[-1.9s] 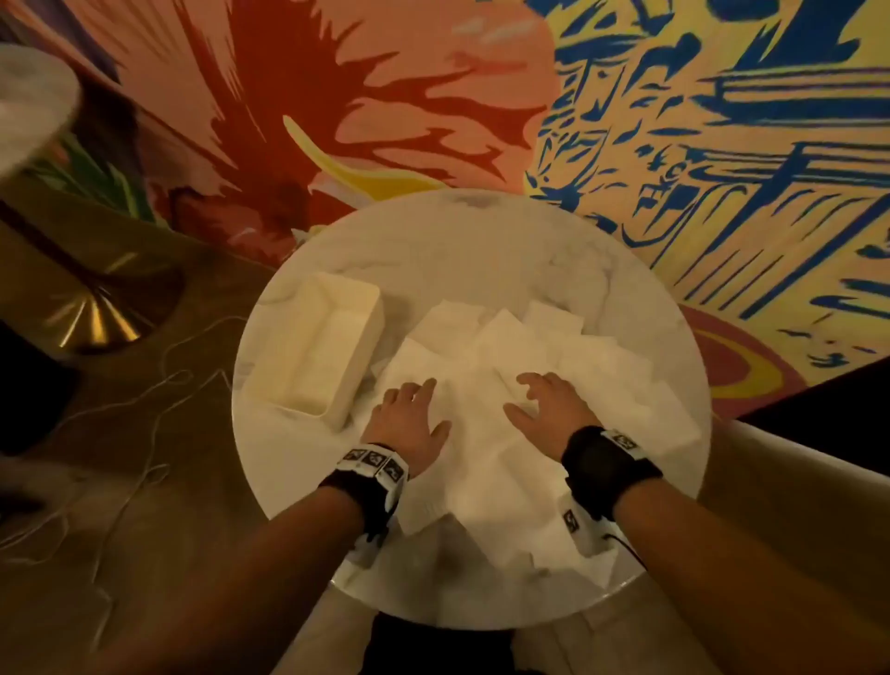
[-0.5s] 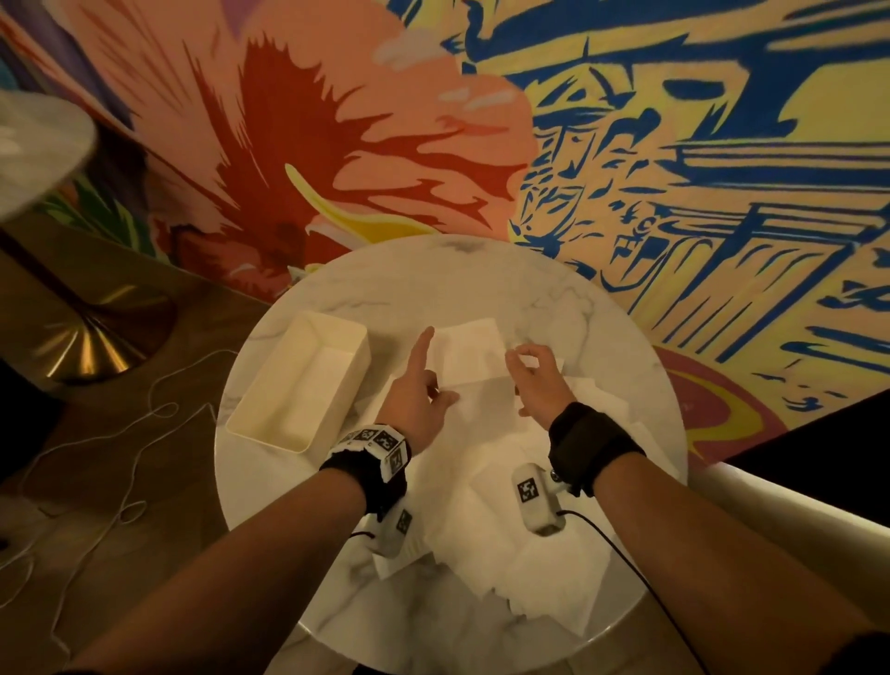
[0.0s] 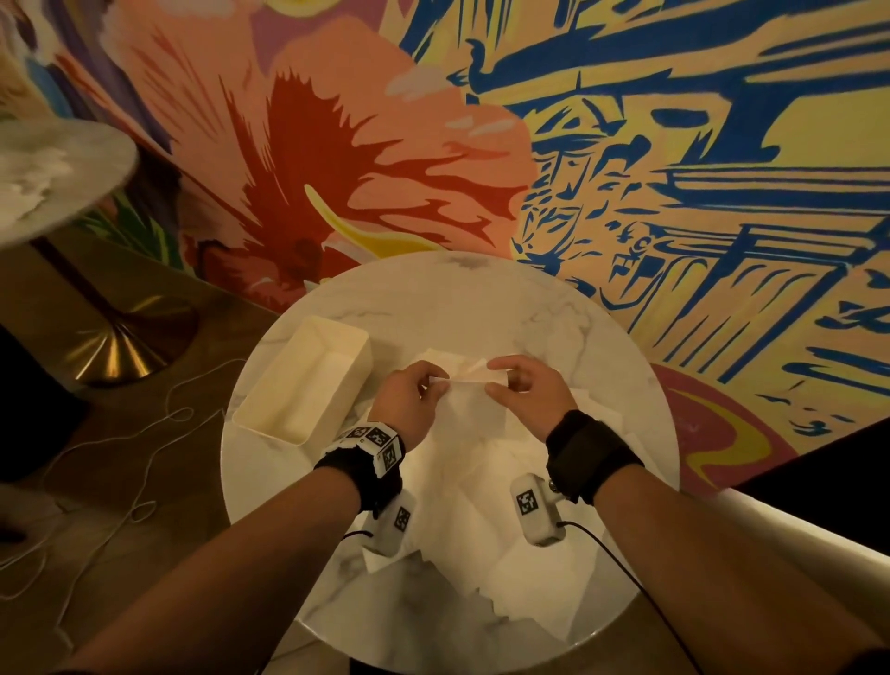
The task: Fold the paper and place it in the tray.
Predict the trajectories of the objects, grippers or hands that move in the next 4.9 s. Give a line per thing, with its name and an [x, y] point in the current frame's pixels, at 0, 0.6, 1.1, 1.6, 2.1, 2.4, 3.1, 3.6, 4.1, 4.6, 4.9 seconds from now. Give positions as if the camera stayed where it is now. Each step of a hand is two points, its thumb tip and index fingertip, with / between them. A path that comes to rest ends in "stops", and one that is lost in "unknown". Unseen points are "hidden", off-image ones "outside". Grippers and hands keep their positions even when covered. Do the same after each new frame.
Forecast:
white paper sheet: [470, 401] [460, 411] [393, 363] [340, 335] [317, 356] [318, 357] [327, 374] stops
white paper sheet: hidden hidden hidden hidden hidden hidden hidden hidden [405, 495] [390, 479] [380, 424]
left hand: [442, 382]/[447, 381] [463, 378]/[460, 380] [375, 355]/[365, 352] [282, 350]/[279, 337] [273, 362]/[281, 357] [276, 365]/[283, 361] [281, 362]/[281, 352] [374, 383]/[381, 376] [375, 484]/[386, 453] [366, 501]/[381, 457] [371, 463]/[361, 454]
right hand: [488, 387]/[488, 370] [469, 379]/[469, 382] [425, 350]/[432, 345] [369, 340]/[368, 345] [316, 330]/[348, 334] [319, 342]/[353, 339] [339, 335]/[349, 347] [453, 400]/[456, 410] [409, 472]/[418, 463] [393, 458]/[405, 452] [406, 418]/[409, 418]

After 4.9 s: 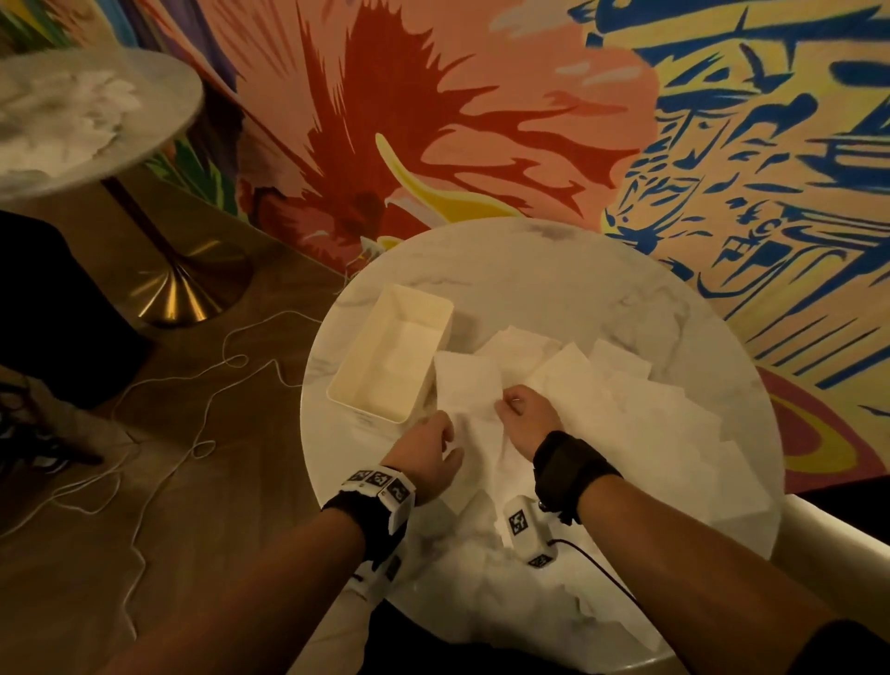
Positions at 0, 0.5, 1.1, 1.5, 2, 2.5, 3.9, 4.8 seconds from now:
white paper sheet: [470, 408] [509, 369] [522, 393] [506, 405] [440, 371] [382, 358] [401, 364] [401, 364]
left hand: [461, 448]/[451, 437] [489, 372]/[466, 338] [506, 362]/[508, 361] [489, 361]/[490, 365] [420, 373]/[411, 359] [344, 390]/[343, 342] [387, 361]/[388, 325] [443, 482]/[444, 455]
right hand: [496, 403]/[496, 402] [542, 356]/[541, 350] [544, 372]/[542, 370] [539, 371]/[536, 370] [472, 347]/[471, 347] [406, 333]/[407, 339] [441, 322]/[435, 329] [492, 439]/[499, 400]

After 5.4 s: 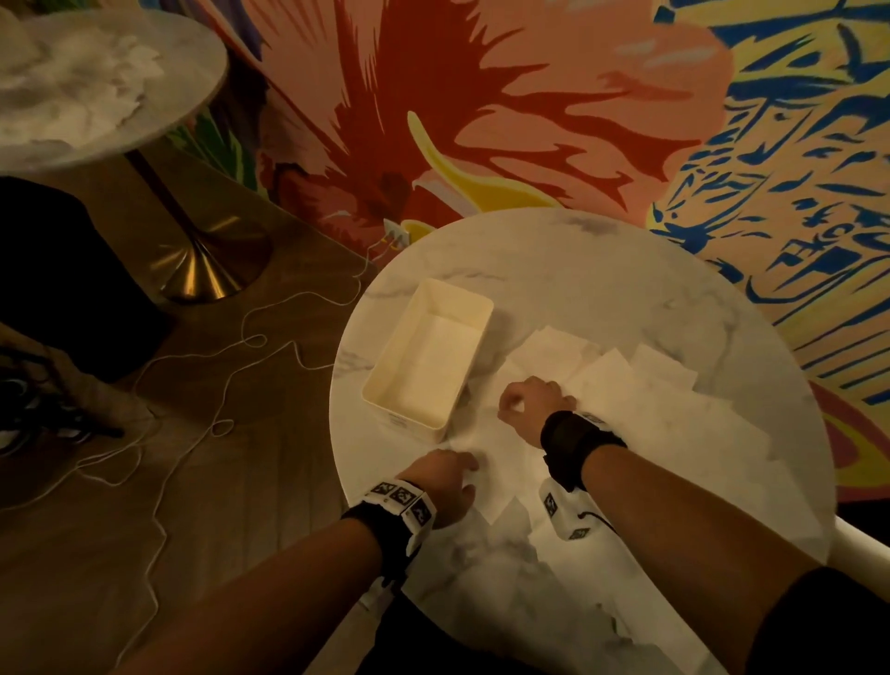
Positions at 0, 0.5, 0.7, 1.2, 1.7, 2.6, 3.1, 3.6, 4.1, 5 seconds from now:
white paper sheet: [494, 443] [532, 375] [559, 368] [598, 385] [592, 412] [541, 391] [435, 346] [412, 383] [416, 387] [431, 387]
left hand: [474, 481]/[475, 457] [518, 438]/[500, 389] [537, 404]/[507, 325] [556, 366]/[567, 349] [554, 360]/[555, 362] [512, 384]/[504, 374] [398, 375]/[388, 327] [392, 403]/[376, 347] [392, 404]/[378, 345] [496, 472]/[493, 449]
right hand: [500, 410]/[502, 414] [564, 338]/[564, 340] [590, 326]/[591, 330] [597, 391]/[626, 331] [608, 377]/[608, 374] [566, 354]/[564, 350] [466, 326]/[461, 327] [436, 368]/[438, 374] [437, 370]/[438, 374] [547, 438]/[543, 428]

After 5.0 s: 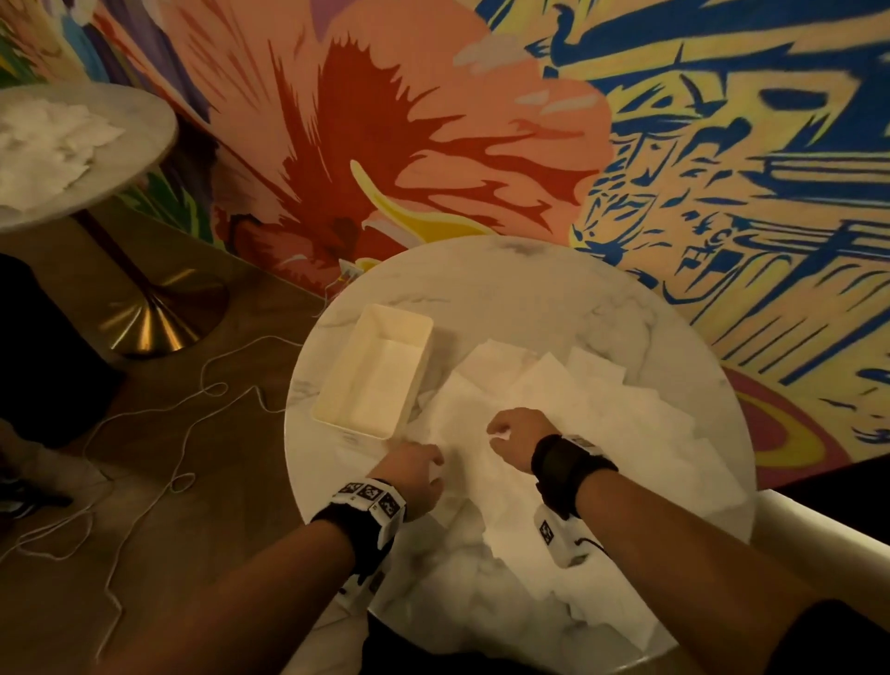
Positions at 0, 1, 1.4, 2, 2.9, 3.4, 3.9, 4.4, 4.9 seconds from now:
white paper sheet: [463, 434] [456, 435] [476, 400] [507, 368] [482, 424] [470, 390] [413, 390] [380, 344] [380, 360]
left hand: [444, 473]/[442, 454] [440, 480]/[435, 451] [466, 430]/[453, 412] [495, 380]/[486, 370] [494, 379]/[490, 381] [464, 384]/[446, 362] [396, 388]/[389, 377] [328, 404]/[333, 360] [326, 401]/[331, 362]
right hand: [491, 438]/[488, 431] [459, 396]/[456, 402] [487, 362]/[482, 366] [532, 361]/[521, 323] [499, 383]/[498, 385] [508, 362]/[505, 362] [436, 361]/[435, 362] [405, 320]/[400, 323] [400, 330]/[395, 332]

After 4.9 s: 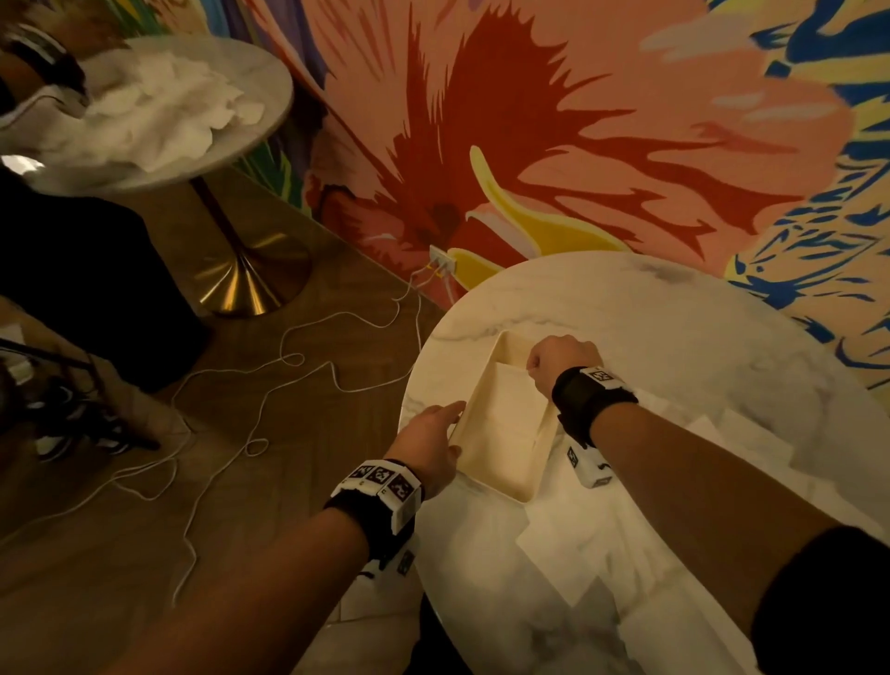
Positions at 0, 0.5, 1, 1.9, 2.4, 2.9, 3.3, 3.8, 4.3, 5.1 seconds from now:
white paper sheet: hidden hidden [601, 491] [601, 491] [597, 483] [672, 478] [759, 493] [756, 528] [701, 485] [521, 421]
left hand: [457, 442]/[461, 395] [485, 420]/[478, 372] [597, 529]/[598, 510] [562, 575]/[565, 536] [569, 563]/[569, 526] [650, 463]/[630, 410] [700, 455]/[701, 438] [731, 474]/[708, 462] [670, 464]/[654, 434] [443, 438]/[467, 399]
right hand: [538, 366]/[530, 367] [570, 352]/[561, 355] [628, 493]/[625, 476] [618, 450]/[614, 449] [629, 439]/[625, 439] [677, 431]/[664, 431] [735, 467]/[738, 440] [734, 476]/[724, 476] [710, 439]/[700, 437] [542, 394]/[540, 396]

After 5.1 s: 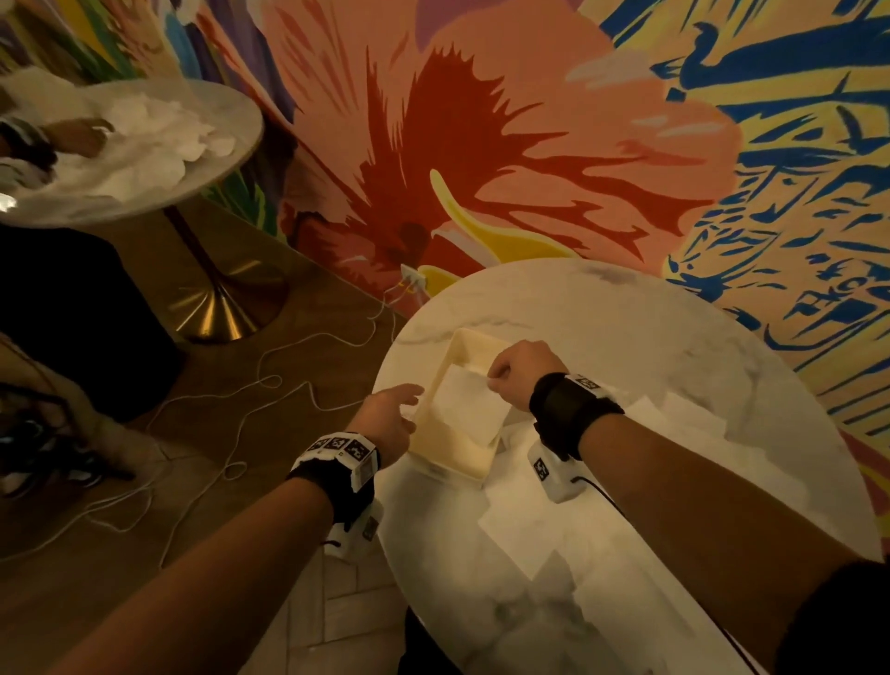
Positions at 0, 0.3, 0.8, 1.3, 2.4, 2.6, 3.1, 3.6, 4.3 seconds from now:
white paper sheet: [470, 404] [456, 432] [456, 436] [464, 429] stops
white paper sheet: hidden hidden hidden hidden [558, 496] [558, 496] [588, 466] [629, 403] [616, 445]
left hand: [402, 426]/[424, 390] [397, 432]/[420, 397] [399, 432]/[422, 396] [434, 401]/[440, 376] [516, 553]/[519, 517] [517, 551]/[516, 519] [589, 481]/[554, 431] [606, 410]/[592, 414] [600, 412]/[606, 418]
right hand: [490, 381]/[489, 383] [468, 408]/[473, 412] [469, 421]/[472, 421] [510, 371]/[503, 367] [592, 501]/[582, 468] [597, 478]/[591, 467] [607, 437]/[610, 439] [662, 413]/[666, 393] [642, 425]/[645, 423]

